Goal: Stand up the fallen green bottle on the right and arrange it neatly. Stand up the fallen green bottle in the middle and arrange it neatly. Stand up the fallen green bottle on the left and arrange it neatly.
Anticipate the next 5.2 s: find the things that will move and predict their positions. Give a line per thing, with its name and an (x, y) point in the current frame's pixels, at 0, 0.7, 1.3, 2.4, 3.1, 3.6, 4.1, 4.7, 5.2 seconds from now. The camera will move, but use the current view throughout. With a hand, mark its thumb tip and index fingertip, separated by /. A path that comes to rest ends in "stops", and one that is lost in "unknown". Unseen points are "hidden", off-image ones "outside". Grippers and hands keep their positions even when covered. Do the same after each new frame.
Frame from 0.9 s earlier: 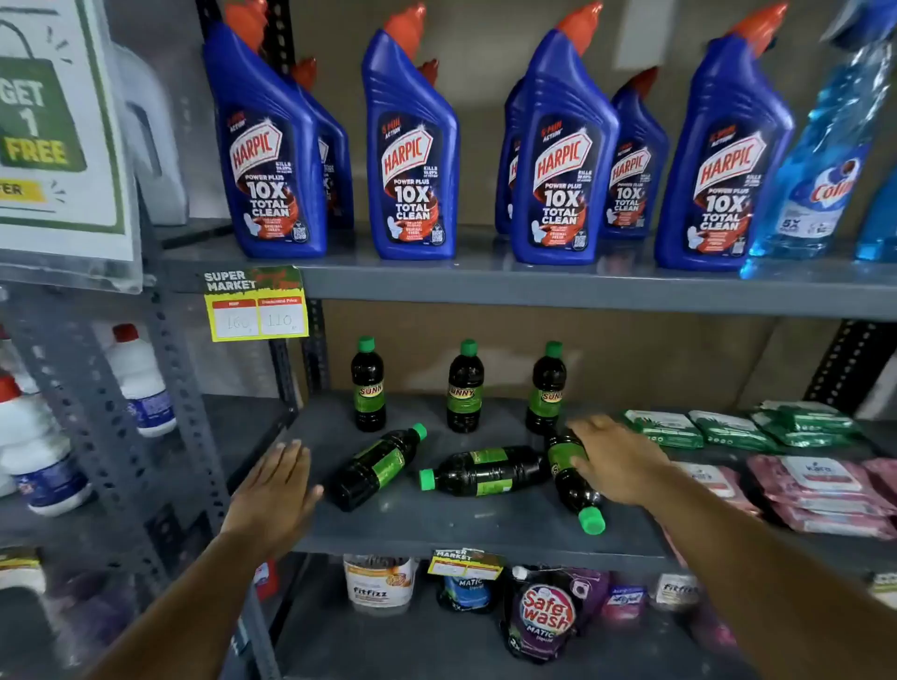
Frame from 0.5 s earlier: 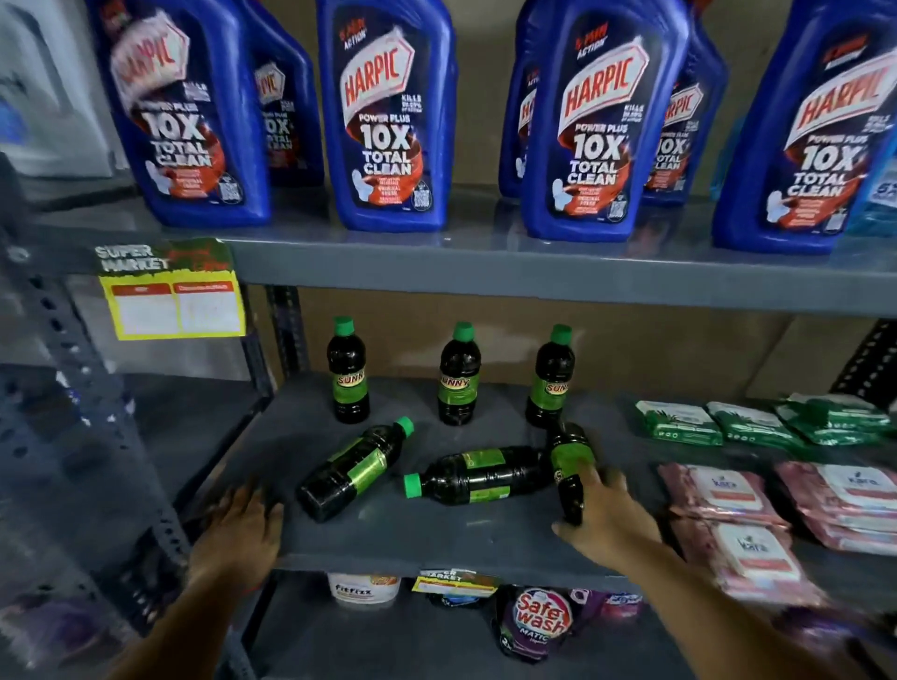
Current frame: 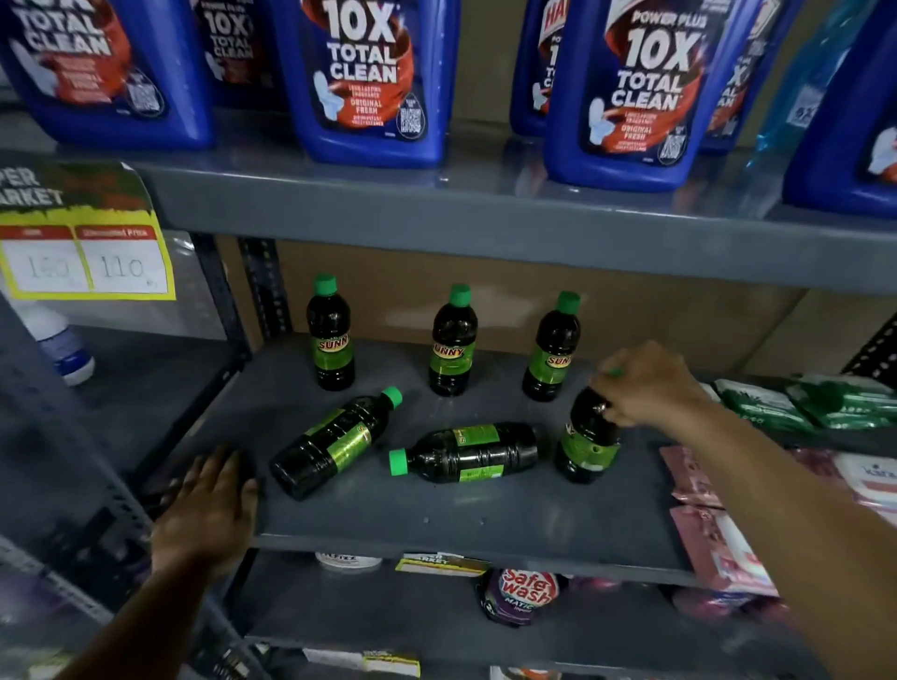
dark bottle with green cap: (469, 453) (469, 453) (469, 453) (450, 456) (457, 409) stops
left hand: (249, 481)/(233, 456) (249, 477)/(231, 453) (247, 477)/(231, 451) (253, 478)/(241, 442) stops
right hand: (604, 385)/(612, 406) (560, 417)/(616, 395) (555, 425)/(589, 393) (493, 474)/(470, 410) (433, 436)/(461, 405) (426, 443)/(474, 399) (428, 450)/(472, 403) (413, 458)/(471, 417) (314, 413)/(364, 431)

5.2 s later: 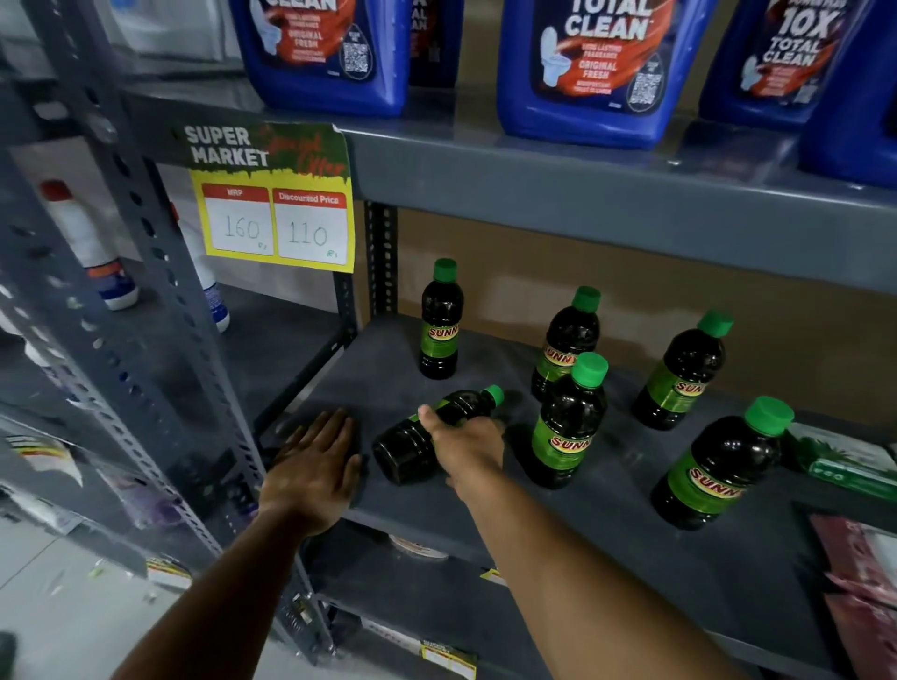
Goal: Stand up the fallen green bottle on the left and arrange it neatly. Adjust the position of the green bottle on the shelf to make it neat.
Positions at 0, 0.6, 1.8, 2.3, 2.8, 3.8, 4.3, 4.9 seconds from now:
dark bottle with green cap: (719, 468) (719, 468) (719, 468) (719, 468) (719, 461) (734, 535) stops
dark bottle with green cap: (566, 423) (566, 423) (566, 423) (566, 423) (566, 423) (566, 423) (566, 421) (560, 474)
dark bottle with green cap: (432, 432) (406, 396) (419, 394) stops
right hand: (420, 400)/(461, 426) (384, 426)/(438, 363) (391, 441)/(429, 405) (459, 497)/(476, 460) (649, 478)/(721, 462) (590, 620)/(670, 570) (536, 484)/(565, 452) (526, 540)/(576, 487)

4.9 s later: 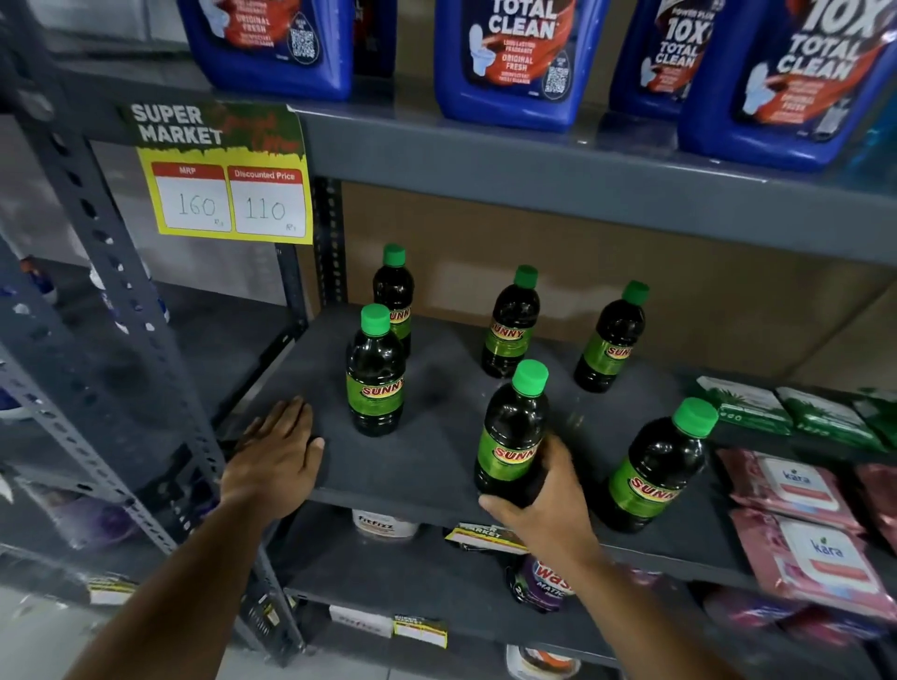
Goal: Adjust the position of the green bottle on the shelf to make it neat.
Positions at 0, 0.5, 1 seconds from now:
dark bottle with green cap: (376, 374) (376, 374) (360, 397)
right hand: (485, 496)/(526, 445) (370, 426)/(417, 363) (356, 454)/(378, 406)

